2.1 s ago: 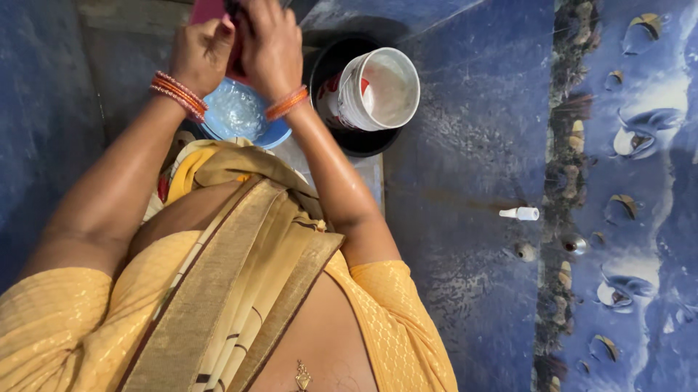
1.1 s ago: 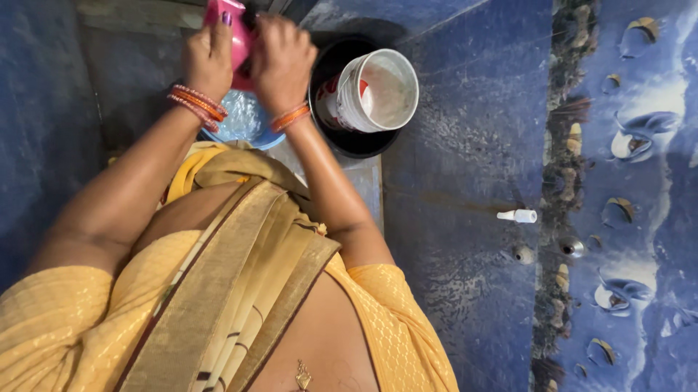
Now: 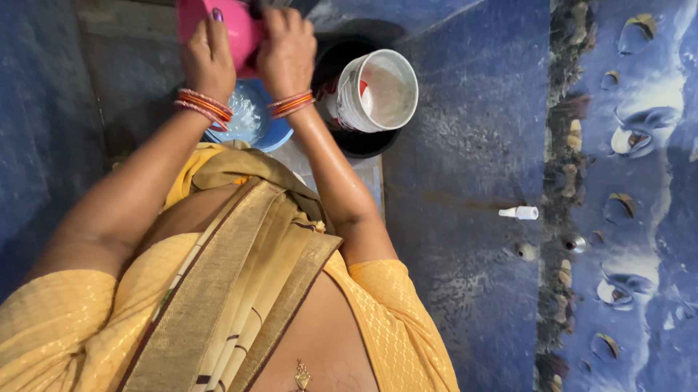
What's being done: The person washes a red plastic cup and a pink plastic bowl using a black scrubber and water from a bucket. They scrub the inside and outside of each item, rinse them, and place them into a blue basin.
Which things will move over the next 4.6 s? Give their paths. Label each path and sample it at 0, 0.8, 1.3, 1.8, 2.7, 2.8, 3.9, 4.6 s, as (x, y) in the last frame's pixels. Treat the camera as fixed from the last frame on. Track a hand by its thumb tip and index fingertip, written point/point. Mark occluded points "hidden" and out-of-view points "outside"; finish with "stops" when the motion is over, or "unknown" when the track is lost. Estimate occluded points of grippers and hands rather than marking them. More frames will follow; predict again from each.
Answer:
pink plastic mug: (227, 33) (218, 58) (217, 15) (240, 22) (234, 57) (235, 56) (212, 14) (213, 13)
black scrubber: (257, 10) (237, 36) (231, 25) (225, 12) (270, 50) (267, 52) (256, 52) (254, 64)
left hand: (217, 15)/(227, 32) (205, 4)/(222, 18) (227, 15)/(234, 27) (226, 21)/(232, 32) (198, 16)/(226, 23) (204, 19)/(228, 25) (228, 29)/(234, 24) (224, 16)/(221, 5)
right hand: (267, 36)/(264, 5) (255, 64)/(242, 32) (256, 38)/(248, 9) (241, 46)/(238, 19) (285, 67)/(275, 46) (282, 69)/(269, 49) (254, 51)/(259, 39) (257, 52)/(264, 40)

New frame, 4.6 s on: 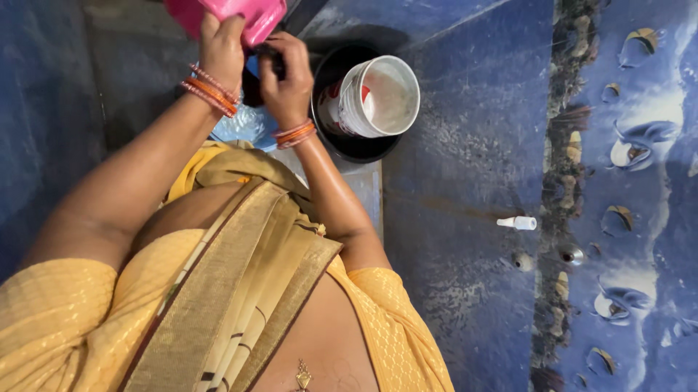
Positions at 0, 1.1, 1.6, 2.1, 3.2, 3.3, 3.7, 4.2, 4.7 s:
pink plastic mug: (227, 13) (246, 40) (260, 30) (256, 28) (264, 13) (273, 8) (270, 29) (265, 35) (258, 37)
black scrubber: (265, 65) (250, 18) (242, 28) (265, 34) (244, 28) (245, 24) (249, 4) (249, 12) (263, 25)
left hand: (237, 17)/(235, 6) (226, 11)/(235, 45) (235, 9)/(236, 42) (245, 14)/(240, 29) outside/(240, 3) outside/(236, 16) (235, 4)/(244, 31) (240, 14)/(236, 48) (244, 19)/(232, 37)
right hand: (269, 54)/(276, 43) (257, 40)/(259, 22) (252, 47)/(248, 27) (277, 52)/(276, 33) (248, 48)/(243, 24) (255, 38)/(252, 12) (259, 23)/(260, 6) (255, 31)/(257, 19) (267, 47)/(271, 30)

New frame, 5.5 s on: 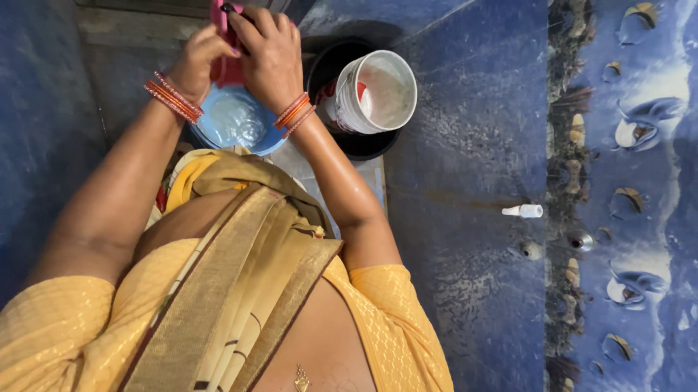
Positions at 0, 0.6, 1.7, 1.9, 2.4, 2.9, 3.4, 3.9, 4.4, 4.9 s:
pink plastic mug: (231, 41) (249, 30) (218, 46) (215, 52) (224, 52) (230, 55) (239, 57) (232, 48) (231, 43) (225, 53)
black scrubber: (230, 12) (207, 35) (284, 57) (286, 36) (260, 30) (272, 30) (284, 36) (281, 31) (280, 26) (264, 31)
left hand: (228, 36)/(237, 34) (185, 1)/(211, 18) (178, 20)/(184, 18) (174, 23)/(180, 21) (190, 25)/(197, 25) (192, 23)/(201, 20) (199, 23)/(207, 20) (191, 18)/(200, 16) (192, 17)/(199, 16) (190, 14)/(195, 12)
right hand: (240, 40)/(232, 12) (224, 58)/(210, 32) (301, 7)/outside outside (266, 32)/(261, 10) (275, 36)/(273, 23) (282, 27)/(282, 19) (278, 26)/(277, 19) (277, 17)/(278, 6) (269, 31)/(262, 17)

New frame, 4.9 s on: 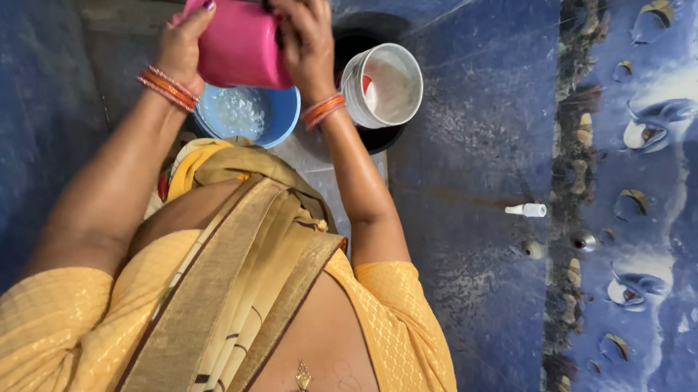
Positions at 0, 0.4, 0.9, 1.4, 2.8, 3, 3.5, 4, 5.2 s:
pink plastic mug: (238, 46) (236, 33) (238, 39) (234, 34) (230, 18) (229, 24) (229, 34) hidden (259, 71)
black scrubber: (279, 26) (274, 14) (280, 35) (277, 15) (281, 44) (273, 17) (261, 22) (280, 93) (264, 19)
left hand: (204, 4)/(209, 3) (203, 1)/(212, 3) (199, 3)/(207, 4) (195, 3)/(204, 1) outside outside outside unknown
right hand: (283, 26)/(278, 12) (283, 35)/(283, 23) (288, 38)/(287, 28) (285, 37)/(283, 26) (281, 53)/(284, 44) (277, 36)/(277, 25) (264, 43)/(261, 27) (285, 86)/(280, 74) (252, 27)/outside

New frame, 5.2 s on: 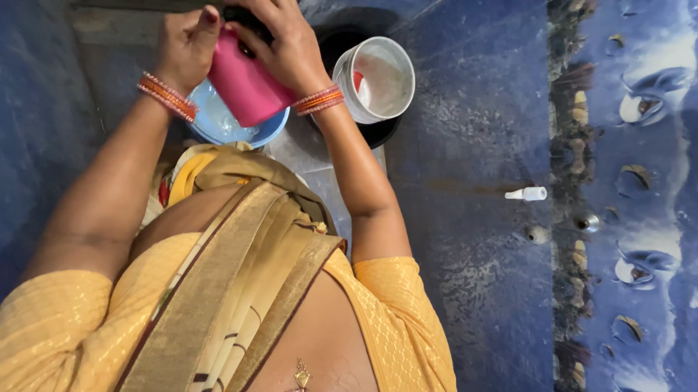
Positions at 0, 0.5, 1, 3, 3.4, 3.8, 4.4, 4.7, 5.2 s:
pink plastic mug: (246, 76) (231, 68) (217, 60) hidden (209, 42) (238, 45) (230, 38) (227, 41) (235, 47)
black scrubber: (246, 24) (292, 31) (273, 36) hidden (227, 59) (216, 60) (192, 60) (214, 41) (249, 23)
right hand: (236, 33)/(235, 1) (290, 33)/(288, 23) (272, 40)/(271, 18) (256, 52)/(253, 56) (229, 47)/(218, 49) (236, 58)/(232, 50) (210, 81)/(186, 57) (227, 57)/(212, 27) (257, 33)/(248, 6)

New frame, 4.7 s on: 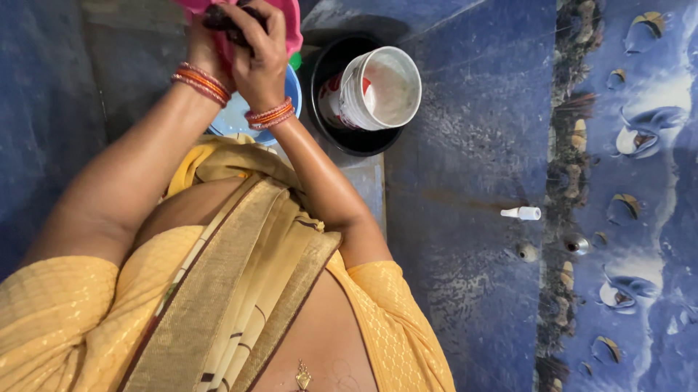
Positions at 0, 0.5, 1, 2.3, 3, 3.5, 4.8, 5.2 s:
pink plastic mug: (240, 22) (249, 30) (254, 29) (251, 18) (232, 22) (238, 24) (223, 21) (235, 6)
black scrubber: (231, 22) (268, 6) (276, 14) (227, 41) (220, 44) (216, 51) (208, 42) (200, 39)
left hand: outside/(234, 6) (216, 9)/(250, 12) (221, 10)/(255, 15) outside outside outside outside outside
right hand: (242, 40)/(231, 7) (275, 18)/outside (277, 24)/outside (241, 69)/(235, 44) (236, 75)/(214, 48) (221, 56)/(208, 33) (233, 84)/(204, 45) (220, 61)/(200, 19)

